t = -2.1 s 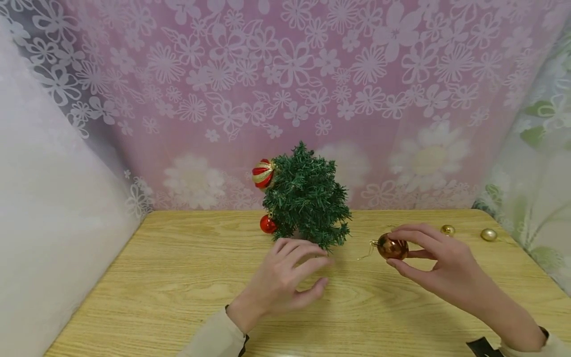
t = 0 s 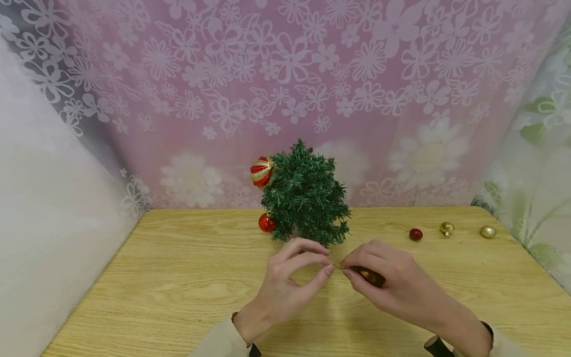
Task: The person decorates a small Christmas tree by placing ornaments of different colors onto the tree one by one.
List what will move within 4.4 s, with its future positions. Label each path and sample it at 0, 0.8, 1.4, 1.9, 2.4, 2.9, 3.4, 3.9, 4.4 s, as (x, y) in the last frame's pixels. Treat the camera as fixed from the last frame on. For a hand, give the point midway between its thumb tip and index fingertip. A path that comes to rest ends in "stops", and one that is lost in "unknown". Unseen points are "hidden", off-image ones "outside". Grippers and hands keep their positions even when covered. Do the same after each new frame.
large bronze ball ornament: (368, 275) (334, 273) (321, 265) (316, 245) (313, 235) (310, 231) (308, 240) stops
left hand: (338, 266) (330, 258) (319, 245) (310, 221) (305, 205) (303, 204) (305, 213) (304, 213) (309, 200)
right hand: (350, 273) (346, 261) (334, 246) (326, 222) (319, 207) (318, 203) (318, 214) (320, 219) (347, 224)

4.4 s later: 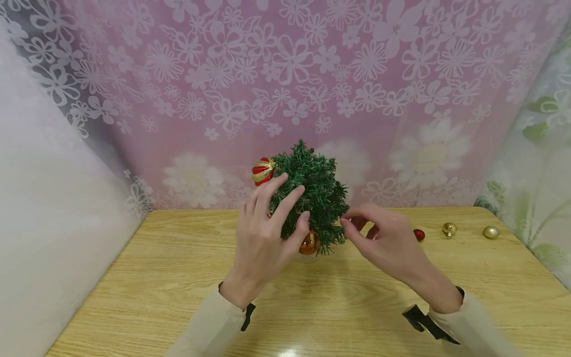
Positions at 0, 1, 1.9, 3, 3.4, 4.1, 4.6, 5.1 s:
large bronze ball ornament: (308, 242) (302, 242) (281, 241) (265, 233) (265, 231) (276, 226) (273, 224) (270, 221)
small dark red ball ornament: (418, 235) (418, 235) (417, 234) (418, 235) (409, 224) (386, 219) (376, 226) (363, 238)
left hand: (310, 200) (303, 191) (286, 188) (277, 184) (278, 182) (287, 179) (312, 214) (344, 248)
right hand: (348, 224) (423, 225) (414, 234) (416, 237) (410, 228) (392, 230) (386, 234) (373, 245)

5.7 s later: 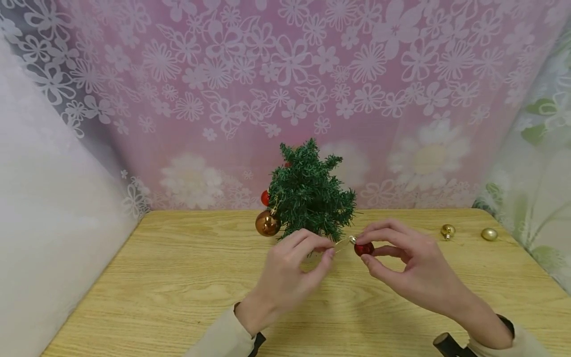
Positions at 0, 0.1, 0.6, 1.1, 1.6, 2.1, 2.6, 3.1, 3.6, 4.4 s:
small dark red ball ornament: (364, 248) (369, 250) (375, 266) (350, 269) (322, 259) (312, 245) (312, 228) (308, 225) (309, 234) (309, 234)
left hand: (339, 251) (336, 249) (334, 252) (331, 250) (320, 239) (308, 218) (302, 196) (301, 195) (301, 201) (310, 205)
right hand: (367, 255) (368, 258) (357, 261) (355, 254) (347, 241) (333, 222) (323, 202) (319, 200) (319, 213) (375, 216)

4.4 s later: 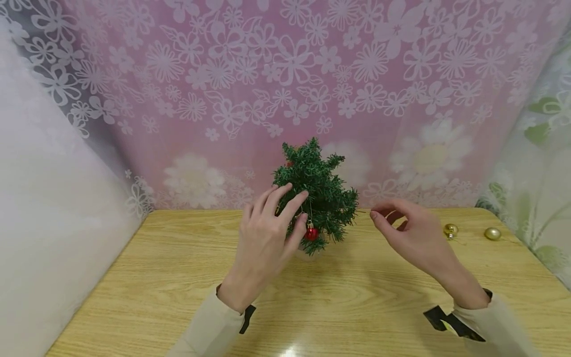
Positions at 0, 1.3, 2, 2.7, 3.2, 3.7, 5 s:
small dark red ball ornament: (311, 233) (289, 235) (283, 233) (269, 224) (267, 223) (276, 223) (277, 225)
small shiny gold ball ornament: (450, 230) (450, 230) (450, 230) (454, 231) (448, 238) (433, 232) (386, 237)
left hand: (312, 204) (304, 209) (301, 208) (291, 203) (290, 205) (299, 206) (333, 242)
right hand: (377, 215) (442, 220) (455, 223) (451, 235) (447, 238) (433, 232) (395, 242)

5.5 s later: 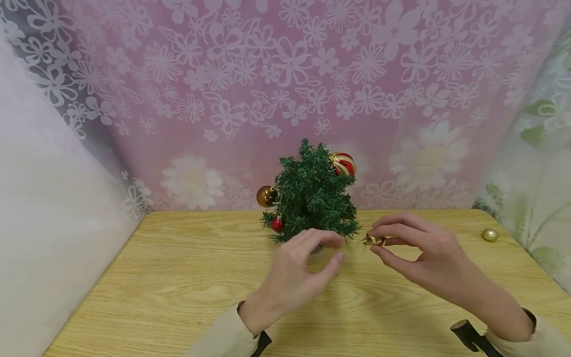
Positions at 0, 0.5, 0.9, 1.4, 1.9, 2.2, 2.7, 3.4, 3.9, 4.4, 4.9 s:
small shiny gold ball ornament: (377, 240) (362, 246) (365, 252) (362, 255) (362, 259) (372, 259) (347, 260) (330, 252) (325, 231) (322, 226) (316, 234)
left hand: (349, 249) (351, 255) (343, 249) (340, 248) (333, 242) (339, 251) (337, 252) (329, 235) (320, 209) (317, 206) (320, 213)
right hand: (378, 247) (366, 252) (365, 260) (361, 266) (359, 270) (360, 258) (354, 254) (348, 236) (335, 210) (331, 206) (330, 217)

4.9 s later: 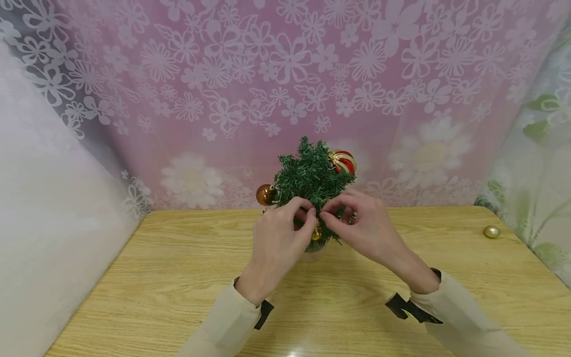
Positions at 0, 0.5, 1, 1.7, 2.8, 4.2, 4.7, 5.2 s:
left hand: (319, 212) (320, 207) (320, 189) (313, 183) (287, 176) (297, 176) (296, 175) (289, 179)
right hand: (329, 215) (364, 222) (405, 221) (451, 222) (471, 220) (489, 225) unknown

